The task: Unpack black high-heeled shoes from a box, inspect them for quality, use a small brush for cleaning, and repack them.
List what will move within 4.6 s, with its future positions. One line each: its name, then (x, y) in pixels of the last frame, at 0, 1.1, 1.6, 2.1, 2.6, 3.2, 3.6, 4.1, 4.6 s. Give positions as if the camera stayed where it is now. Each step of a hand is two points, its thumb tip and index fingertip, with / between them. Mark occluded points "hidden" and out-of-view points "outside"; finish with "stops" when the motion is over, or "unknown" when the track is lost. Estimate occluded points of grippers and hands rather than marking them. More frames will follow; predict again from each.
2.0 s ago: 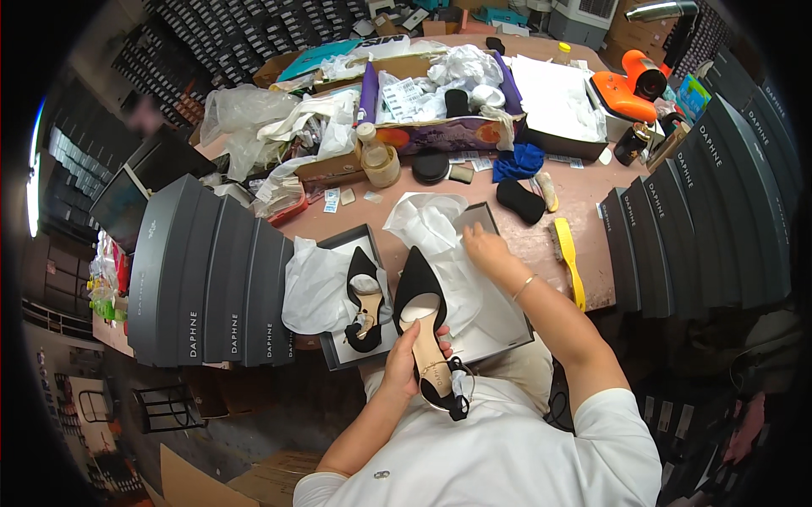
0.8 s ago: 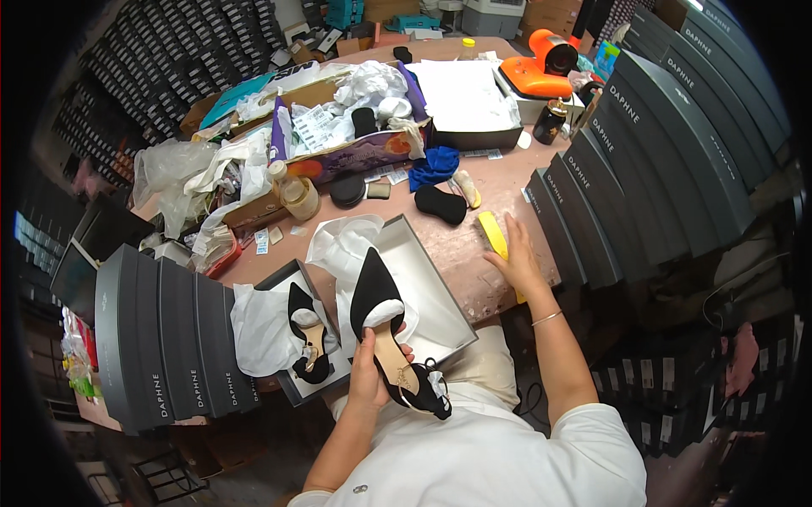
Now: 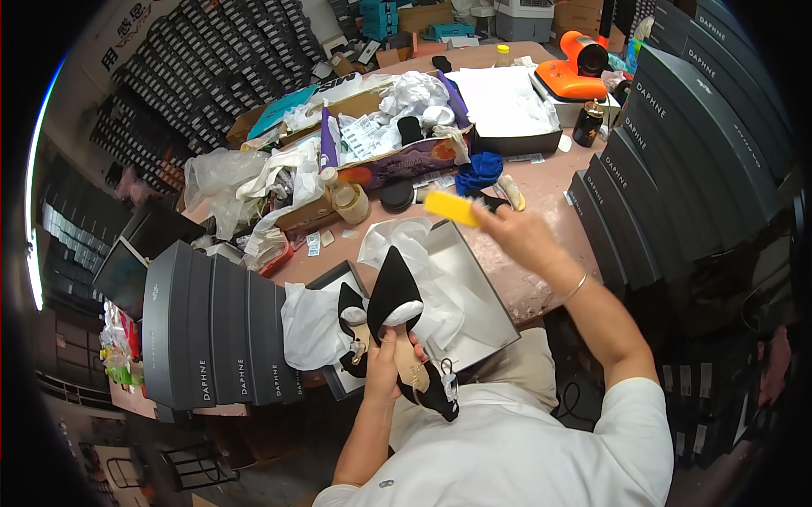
black high-heeled shoe: (403, 330) (455, 304) (448, 327) (431, 277) (443, 336) (427, 293) (394, 350) (406, 326) (514, 286)
black high-heeled shoe: (354, 330) (354, 330) (365, 328) (365, 304) (395, 350) (357, 331) (344, 323) stops
yellow cleaning brush: (472, 215) (570, 245) stops
white translucent shoe bag: (416, 273) (416, 273) (416, 273) (416, 273) (416, 273) (416, 273) (416, 273) (416, 273) (419, 242)
left hand: (389, 325)/(406, 324) (439, 312)/(448, 295) (358, 359)/(367, 332) (364, 335)/(361, 344) (382, 332)/(397, 321) (343, 332)/(330, 324) (343, 336)/(370, 328) (413, 317)/(392, 284) (372, 178)/(372, 169)
right hand: (485, 228)/(470, 203) (464, 315)/(431, 308) (463, 331)/(442, 327) (440, 323)/(446, 315) (441, 302)/(415, 315) (428, 321)/(416, 311) (428, 361)/(410, 343) (451, 404)/(431, 343) (557, 325)/(506, 317)

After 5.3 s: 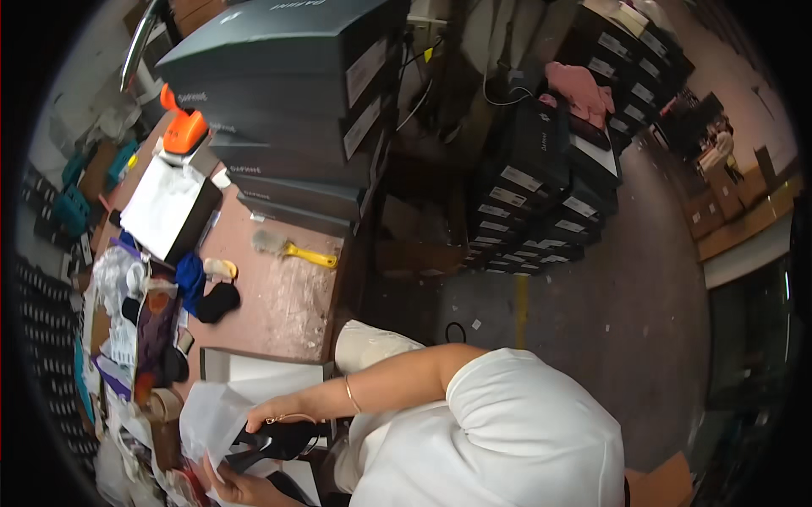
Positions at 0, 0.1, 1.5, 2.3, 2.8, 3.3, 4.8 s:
black high-heeled shoe: (270, 441) (263, 431) (209, 471) (263, 295) hidden hidden hidden
black high-heeled shoe: (246, 480) (246, 480) (246, 480) (246, 480) (246, 480) (241, 481) (222, 469)
white translucent shoe bag: (216, 425) (211, 413) (209, 486) (251, 319) (254, 429) (253, 446) (253, 446)
white translucent shoe bag: (241, 500) (241, 500) (241, 500) (241, 500) (241, 500) (241, 500) (177, 452)
white tissue paper sheet: (229, 418) (229, 418) (229, 418) (248, 388) (247, 370) stops
left hand: (213, 457)/(203, 442) (207, 460)/(195, 445) (263, 499)/(259, 469) (224, 398)/(212, 394) (288, 395)/(283, 387) (262, 462)/(249, 467) (227, 469)/(212, 465)
right hand: (249, 422)/(244, 435) (237, 414)/(233, 426) (270, 494)/(240, 493) (292, 349)/(277, 330) (302, 426)/(266, 405) (243, 401)/(216, 386) (273, 432)/(254, 441)

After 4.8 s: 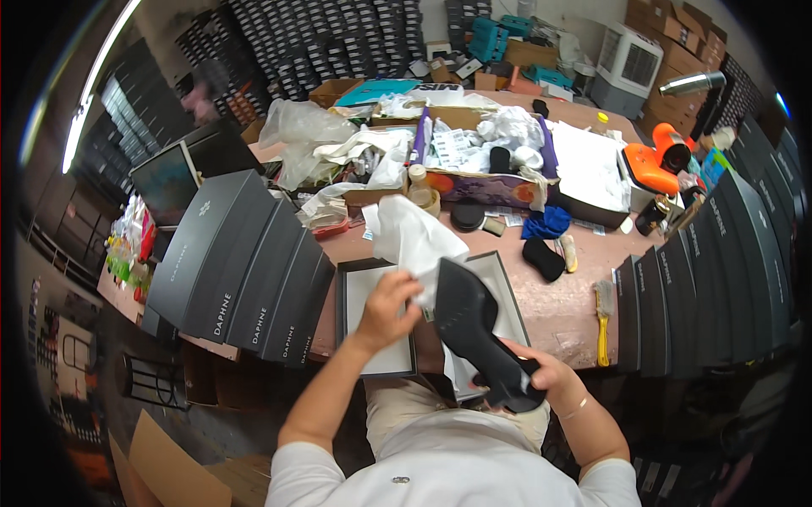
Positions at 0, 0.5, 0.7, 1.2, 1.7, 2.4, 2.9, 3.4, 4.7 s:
black high-heeled shoe: (482, 336) (447, 360) (443, 353) (450, 363) (476, 340) (460, 321) (446, 340) (431, 360) hidden
white translucent shoe bag: (412, 243) (396, 295) (390, 287) (401, 303) (458, 289) (454, 314) (395, 370) (406, 374) hidden
gray DAPHNE shoe box lid: (376, 319) (376, 319) (376, 319) (376, 319) (376, 319) (376, 319) (376, 319) (376, 319) (443, 279)
left hand: (411, 303)/(415, 288) (401, 346)/(408, 309) (378, 325)/(381, 299) (411, 347)/(412, 330) (436, 363)/(450, 349) (475, 426)/(494, 412) (371, 376)/(388, 366) (387, 373)/(389, 302) (400, 341)/(407, 321)
right hand: (538, 384)/(478, 346) (472, 370)/(440, 348) (479, 360)/(437, 349) (484, 358)/(436, 348) (489, 324)/(462, 318) (458, 340)/(449, 317) (382, 407)/(374, 388) (471, 392)/(476, 330) (506, 308)/(497, 300)

